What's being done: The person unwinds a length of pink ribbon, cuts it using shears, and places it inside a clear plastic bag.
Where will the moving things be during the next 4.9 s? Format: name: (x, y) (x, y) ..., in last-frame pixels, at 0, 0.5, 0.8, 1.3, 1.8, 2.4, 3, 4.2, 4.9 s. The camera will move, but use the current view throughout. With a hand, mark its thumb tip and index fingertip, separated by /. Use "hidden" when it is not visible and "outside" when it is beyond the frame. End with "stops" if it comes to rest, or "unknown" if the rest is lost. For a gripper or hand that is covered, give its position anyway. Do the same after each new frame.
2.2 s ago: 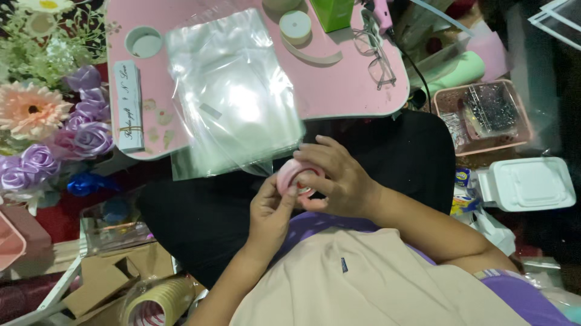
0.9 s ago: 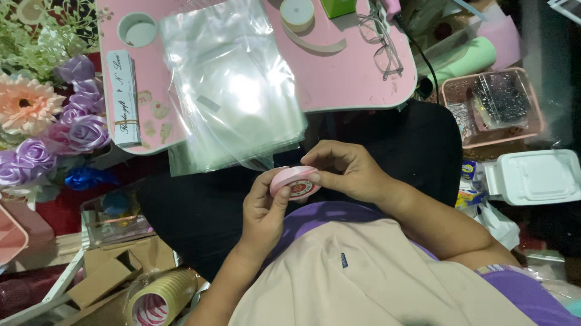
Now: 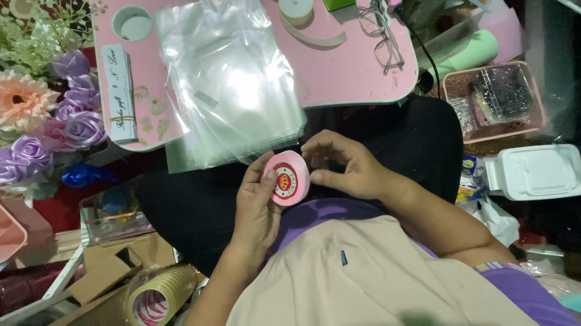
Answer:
pink ribbon spool: (286, 178) (280, 171) (279, 169) (282, 170) (282, 174) (287, 178) (285, 177) (280, 171) (209, 181)
left hand: (273, 172)/(271, 156) (266, 167)/(269, 156) (264, 167)/(268, 155) (267, 168)/(268, 154) (269, 172)/(266, 154) (280, 185)/(263, 158) (276, 183)/(262, 158) (274, 187)/(257, 150) (183, 186)/(175, 169)
right hand: (310, 176)/(302, 154) (300, 194)/(296, 155) (294, 198)/(299, 178) (300, 185)/(304, 188) (302, 187)/(304, 184) (307, 171)/(304, 160) (308, 170)/(307, 166) (318, 170)/(314, 171) (384, 116)/(399, 92)

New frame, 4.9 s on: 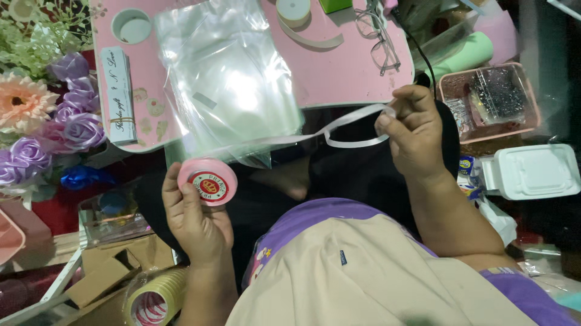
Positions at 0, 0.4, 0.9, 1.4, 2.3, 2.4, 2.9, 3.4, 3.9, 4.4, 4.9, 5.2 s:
pink ribbon spool: (208, 182) (202, 188) (197, 189) (156, 202) (287, 203) (283, 200) (244, 192) (225, 194) (228, 222) (223, 235) (214, 240) (205, 242)
left hand: (183, 188)/(174, 171) (178, 192)/(168, 175) (172, 193)/(164, 176) (129, 206)/(116, 192) (271, 205)/(283, 190) (267, 202)/(279, 185) (223, 194)/(230, 178) (206, 191)/(212, 176) (217, 205)/(228, 195) (212, 216)/(226, 207) (201, 219)/(218, 213) (190, 220)/(209, 216)
right hand: (381, 117)/(395, 93) (394, 112)/(410, 88) (396, 111)/(408, 85) (415, 109)/(421, 96) (311, 199)/(305, 175) (313, 193)/(308, 183) (342, 166)/(340, 158) (374, 158)/(375, 155) (375, 155)/(391, 139) (377, 164)/(380, 154) (377, 165)/(379, 158) (390, 149)/(390, 143)

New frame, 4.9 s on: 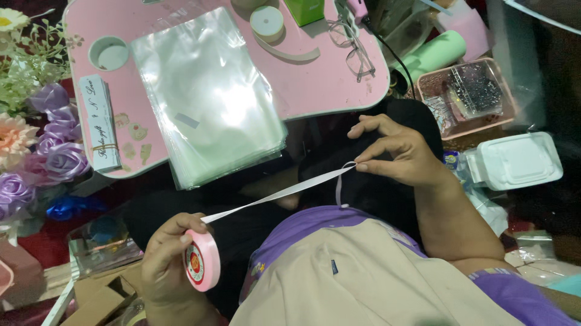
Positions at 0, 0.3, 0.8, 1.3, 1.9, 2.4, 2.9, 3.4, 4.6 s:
pink ribbon spool: (201, 259) (192, 262) (194, 254) (213, 249) (254, 239) (210, 248) (196, 202) (160, 110) (122, 135)
left hand: (186, 240)/(203, 232) (175, 241)/(194, 235) (180, 237)/(192, 230) (198, 230)/(213, 225) (248, 216)/(264, 210) (209, 213)/(226, 199) (207, 175)/(208, 159) (158, 90)/(158, 87) (287, 150)/(286, 119)
right hand: (358, 169)/(358, 162) (369, 153)/(368, 147) (391, 83)/(392, 78) (387, 99)/(400, 73) (299, 207)/(283, 201) (348, 148)/(354, 152) (418, 95)/(422, 98) (433, 94)/(437, 93) (429, 112)/(437, 95)

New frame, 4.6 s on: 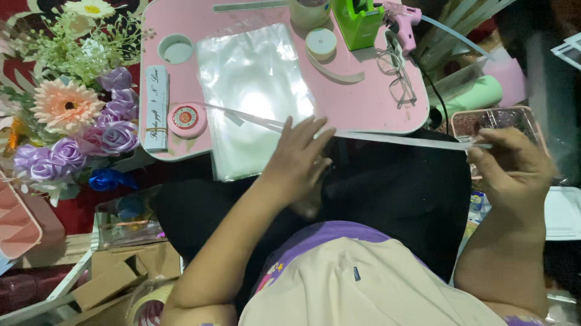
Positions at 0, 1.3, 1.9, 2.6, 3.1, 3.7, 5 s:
left hand: (325, 161)/(332, 132) (284, 141)/(290, 137) (235, 132)/(238, 136) (231, 132)/(229, 129) (224, 130)/(220, 126) (224, 123)/(225, 116) (237, 122)/(246, 120)
right hand: (472, 147)/(482, 132) (340, 182)/(338, 146) (329, 178)/(323, 152) (327, 177)/(320, 155) (329, 162)/(323, 143) (331, 156)/(326, 140) (343, 148)/(342, 148)

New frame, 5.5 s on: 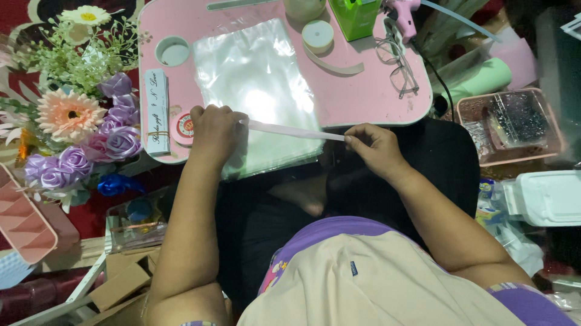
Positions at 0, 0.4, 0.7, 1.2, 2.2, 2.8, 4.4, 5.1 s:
green-handled shears: hidden hidden hidden hidden hidden hidden (475, 97) (352, 106)
left hand: (238, 124)/(244, 122) (237, 124)/(246, 122) (240, 125)/(246, 122) (237, 115)/(240, 119) (228, 129)/(237, 118) (243, 106)/(256, 112) (216, 127)/(219, 125) (206, 139)/(210, 139)
right hand: (346, 139)/(346, 136) (349, 138)/(348, 131) (354, 136)/(350, 128) (360, 142)/(359, 134) (441, 105)/(441, 102) (424, 105)/(426, 99) (483, 133)/(503, 119) (374, 121)/(385, 111)

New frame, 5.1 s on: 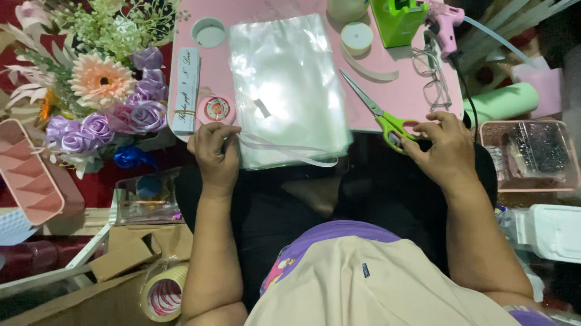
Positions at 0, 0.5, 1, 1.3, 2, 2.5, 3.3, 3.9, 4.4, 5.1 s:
left hand: (234, 131)/(238, 131) (238, 132)/(241, 132) (235, 134)/(215, 115) (247, 143)/(242, 132) (258, 134)/(259, 123) (251, 127)/(255, 123) (226, 131)/(230, 127) (245, 134)/(248, 133) (252, 136)/(252, 133) (247, 139)/(251, 140)
right hand: (404, 137)/(417, 129) (265, 170)/(264, 128) (252, 134)/(252, 132) (250, 128)/(255, 126) (280, 154)/(278, 124) (289, 170)/(286, 144) (480, 221)/(473, 215) (437, 201)/(440, 193) (258, 144)/(251, 148) (246, 130)/(233, 128)

